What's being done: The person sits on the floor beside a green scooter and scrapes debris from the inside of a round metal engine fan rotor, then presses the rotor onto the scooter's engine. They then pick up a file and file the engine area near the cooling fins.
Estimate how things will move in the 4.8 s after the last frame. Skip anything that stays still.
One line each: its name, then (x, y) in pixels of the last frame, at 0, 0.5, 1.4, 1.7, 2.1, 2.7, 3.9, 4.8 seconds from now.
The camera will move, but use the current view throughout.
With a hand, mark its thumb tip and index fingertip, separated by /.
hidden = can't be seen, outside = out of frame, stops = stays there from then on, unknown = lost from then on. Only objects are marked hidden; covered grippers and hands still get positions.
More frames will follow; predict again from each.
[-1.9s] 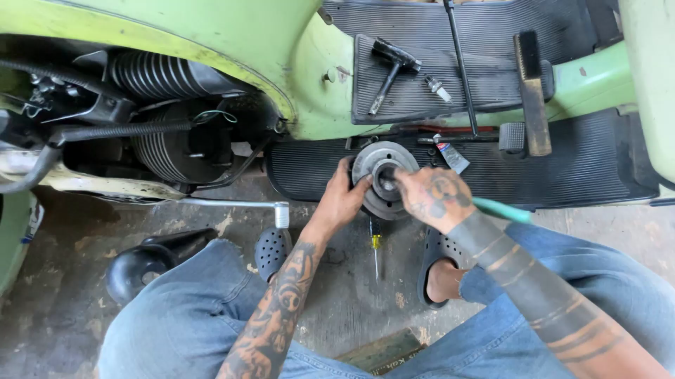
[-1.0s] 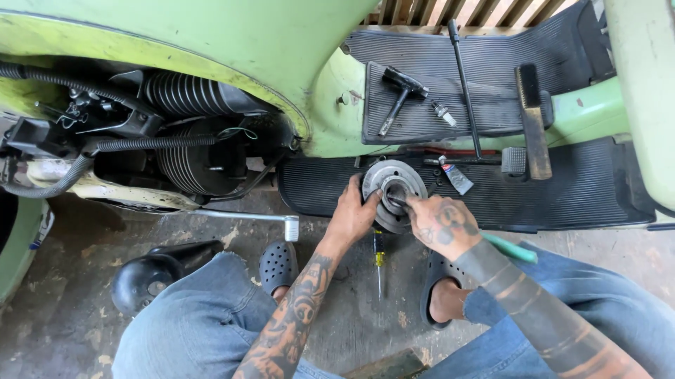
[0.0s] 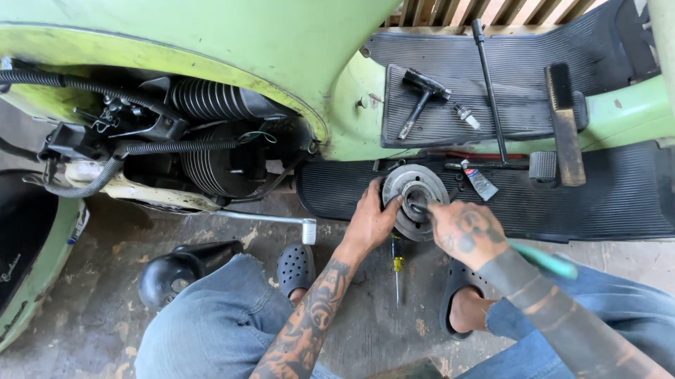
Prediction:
green-handled knife: (521, 252) (518, 254) (514, 244) (515, 244) (516, 237) (523, 246) (538, 240) (556, 254)
right hand: (458, 202)/(470, 208) (438, 212)/(444, 218) (430, 207)/(431, 212) (436, 206)/(440, 208) (436, 204)/(440, 214) (423, 212)/(438, 220) (450, 214)/(451, 211) (454, 222)/(464, 229)

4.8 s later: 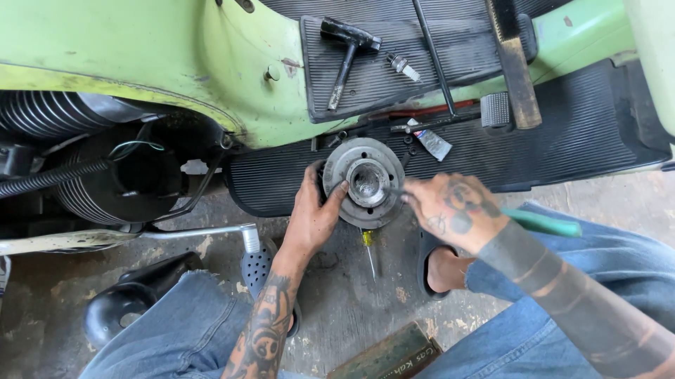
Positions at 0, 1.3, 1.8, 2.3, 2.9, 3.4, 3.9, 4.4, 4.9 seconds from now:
green-handled knife: (517, 217) (519, 213) (520, 220) (523, 214) (526, 207) (518, 203) (514, 205) (510, 203) (510, 201)
left hand: (347, 181)/(327, 159) (347, 181)/(328, 156) (347, 180)/(329, 156) (346, 179)/(327, 155) (343, 177)/(325, 152) (358, 188)/(322, 145) stops
right hand: (407, 200)/(419, 205) (410, 197)/(423, 201) (410, 200)/(420, 202) (415, 202)/(421, 202) (420, 191)/(420, 187) (417, 188)/(415, 187) (410, 181)/(417, 179) stops

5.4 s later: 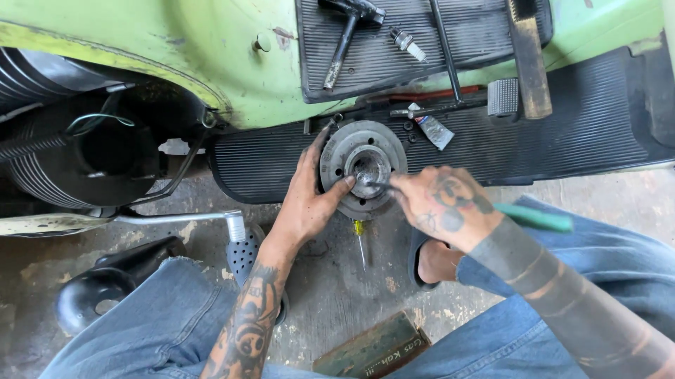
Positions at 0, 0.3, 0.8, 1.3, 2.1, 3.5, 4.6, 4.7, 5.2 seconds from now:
round finned metal rotor: (363, 168) (364, 169) (364, 169) (363, 167) (366, 169) (371, 172) (379, 171) stops
green-handled knife: (508, 212) (496, 212) (493, 204) (488, 206) (502, 208) (520, 204) (524, 222) (527, 206) (524, 224)
left hand: (354, 181)/(329, 129) (355, 181)/(329, 130) (355, 181)/(328, 131) (355, 180)/(326, 132) (357, 182)/(330, 131) (364, 186)/(339, 127) (374, 190)/(349, 129) stops
right hand: (402, 187)/(402, 185) (394, 179)/(396, 180) (383, 180)/(398, 188) (380, 180)/(400, 187) (394, 184)/(396, 182) (410, 192)/(417, 192) (415, 190)/(421, 192) stops

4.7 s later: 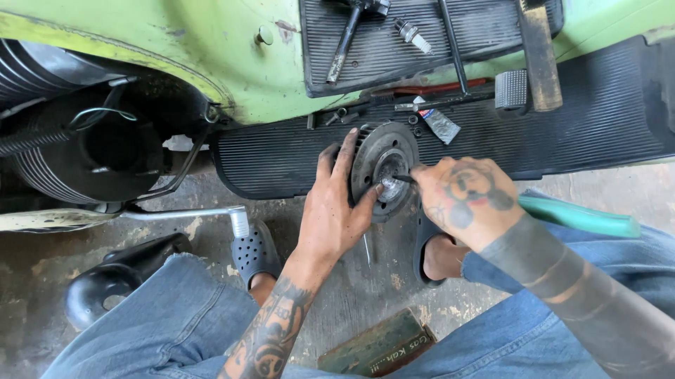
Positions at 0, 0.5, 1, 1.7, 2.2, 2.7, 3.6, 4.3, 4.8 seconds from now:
round finned metal rotor: (384, 171) (385, 170) (377, 168) (369, 176) (401, 214) (440, 143) (460, 96) (440, 124) (460, 135)
green-handled knife: (538, 206) (537, 223) (625, 215) (583, 165) hidden hidden hidden hidden hidden
left hand: (379, 191)/(354, 129) (380, 190)/(353, 130) (369, 188)/(340, 131) (368, 186)/(329, 167) (421, 259)/(354, 170) unknown
right hand: (421, 191)/(428, 192) (418, 192)/(431, 196) (436, 195)/(429, 186) (453, 178)/(444, 160) (451, 176)/(448, 138) (598, 143)/(626, 39) outside (637, 91)/outside (665, 110)/outside

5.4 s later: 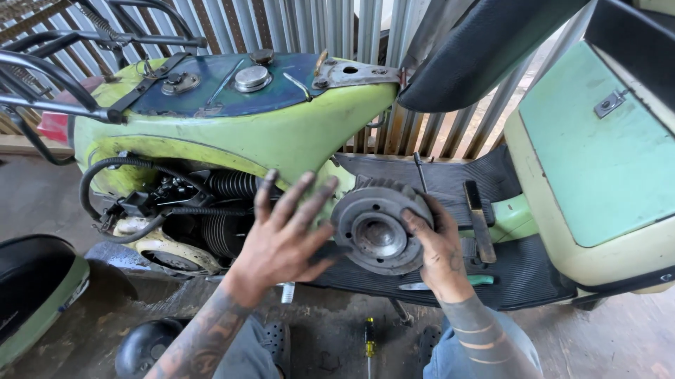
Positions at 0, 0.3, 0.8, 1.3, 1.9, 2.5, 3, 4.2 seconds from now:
round finned metal rotor: (381, 227) (384, 221) (388, 220) (409, 219) (395, 220) (405, 219) (410, 223) (408, 213)
left hand: (343, 256)/(337, 221) (379, 305)/(381, 236) (409, 310)/(393, 239) (426, 291)/(409, 219) (460, 315)/(414, 237) (421, 313)/(416, 236) (386, 306)/(415, 238) (458, 317)/(430, 268)
right hand: (407, 220)/(409, 195) (426, 212)/(416, 196) (431, 219)/(427, 201) (452, 219)/(441, 199) (430, 224)/(434, 201) (451, 222)/(454, 199) (455, 224)/(458, 196) (455, 218)/(447, 202)

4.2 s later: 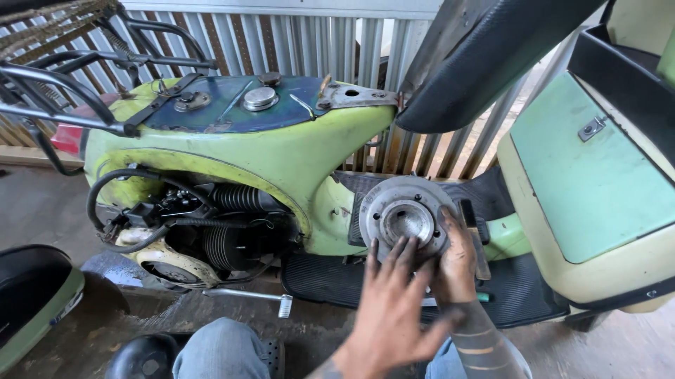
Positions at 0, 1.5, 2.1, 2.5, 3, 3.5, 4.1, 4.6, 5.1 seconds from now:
round finned metal rotor: (406, 221) (396, 232) (380, 237) (389, 236) (394, 230) (408, 221) (396, 224) (405, 215) (389, 227)
left hand: (452, 311)/(426, 268) (378, 278)/(394, 260) (371, 281)/(386, 261) (348, 300)/(343, 282) (406, 315)/(395, 295) (423, 298)/(422, 276) (430, 295)/(423, 233) (430, 295)/(419, 225) (414, 292)/(406, 241)
right hand: (451, 226)/(443, 210) (429, 214)/(433, 201) (403, 225)/(409, 205) (429, 226)/(422, 211) (434, 225)/(436, 207) (446, 218)/(440, 202) (436, 220)/(434, 203) (446, 210)/(430, 197) (433, 220)/(420, 208)

